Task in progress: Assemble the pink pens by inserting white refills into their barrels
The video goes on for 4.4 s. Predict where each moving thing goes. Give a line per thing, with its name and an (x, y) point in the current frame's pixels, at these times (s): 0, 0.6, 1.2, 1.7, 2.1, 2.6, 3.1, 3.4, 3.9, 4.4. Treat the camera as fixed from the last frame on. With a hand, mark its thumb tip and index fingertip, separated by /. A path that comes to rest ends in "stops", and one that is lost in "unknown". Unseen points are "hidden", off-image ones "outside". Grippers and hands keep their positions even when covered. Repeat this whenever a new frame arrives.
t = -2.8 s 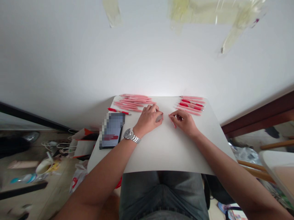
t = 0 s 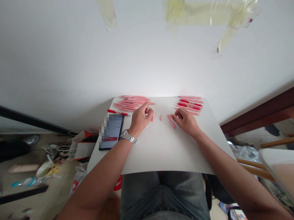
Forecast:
pink pen barrel: (171, 122) (170, 120) (170, 116) (170, 118) (170, 115) (171, 114) stops
left hand: (150, 110)/(146, 114) (150, 110)/(146, 114) (159, 114)/(157, 113) (162, 117)/(163, 116) (162, 117)/(163, 116) (164, 118)/(163, 118) (160, 116)/(161, 114) (157, 115)/(159, 112) (157, 116)/(159, 114) (158, 115)/(159, 115)
right hand: (172, 115)/(178, 118) (171, 121)/(174, 120) (171, 118)/(173, 116) (170, 119)/(172, 118) (170, 117)/(172, 113) (170, 118)/(169, 115) (172, 115)/(171, 114) stops

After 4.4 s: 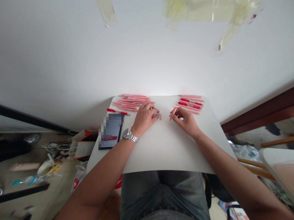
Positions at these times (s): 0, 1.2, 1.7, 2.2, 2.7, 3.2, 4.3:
left hand: (158, 115)/(159, 114) (158, 109)/(159, 108) (160, 110)/(161, 109) (162, 112)/(164, 111) (162, 112)/(164, 110) (162, 112)/(163, 110) (159, 112)/(161, 111)

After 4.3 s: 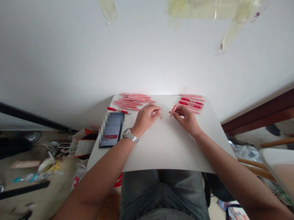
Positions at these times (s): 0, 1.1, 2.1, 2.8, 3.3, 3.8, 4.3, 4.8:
small pink pen plunger: (161, 116) (161, 116) (160, 106) (162, 107) (163, 109) hidden hidden hidden
right hand: (172, 113)/(173, 112) (172, 113)/(174, 112) (172, 114)/(172, 112) (171, 115)/(169, 113) (171, 115)/(169, 113) (171, 116)/(168, 115) (170, 116)/(168, 115) (174, 112)/(173, 111)

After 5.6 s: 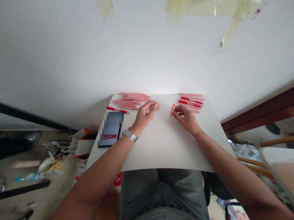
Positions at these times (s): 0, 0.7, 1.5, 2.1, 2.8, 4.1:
left hand: (158, 105)/(160, 106) (158, 105)/(160, 105) (158, 105)/(160, 106) (158, 105)/(160, 106) (156, 104)/(158, 105) (146, 102)/(148, 103)

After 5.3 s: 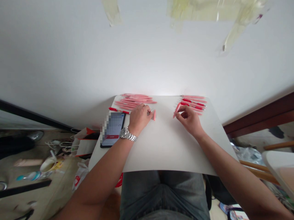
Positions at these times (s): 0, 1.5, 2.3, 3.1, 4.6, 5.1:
pink pen barrel: (177, 110) (174, 114) (170, 117) stops
white pen refill: hidden (151, 107) (157, 105) (162, 109) stops
left hand: (152, 112)/(150, 114) (154, 102)/(154, 101) (153, 103)/(151, 103) (164, 111)/(163, 111) stops
right hand: (175, 113)/(178, 114) (173, 117)/(175, 117) (174, 121)/(172, 121) (173, 121)/(171, 120) (172, 119)/(169, 119) (171, 120)/(168, 119)

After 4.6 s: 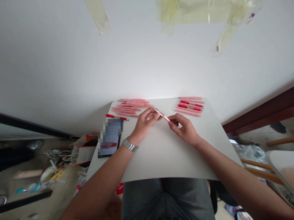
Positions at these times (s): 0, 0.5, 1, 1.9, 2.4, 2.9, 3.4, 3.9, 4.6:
white pen refill: (158, 112) (158, 113) (160, 110) (162, 109) stops
pink pen tip cone: (152, 121) (152, 121) (152, 121) (153, 120) (153, 120) (154, 120) (155, 120) (156, 121) (166, 120)
left hand: (160, 114)/(159, 115) (160, 114)/(159, 114) (158, 113)/(158, 112) (151, 118)/(152, 116) (154, 120)/(153, 121) (153, 119)/(154, 120) (153, 119)/(154, 120) (153, 116)/(155, 118) (154, 112)/(154, 111)

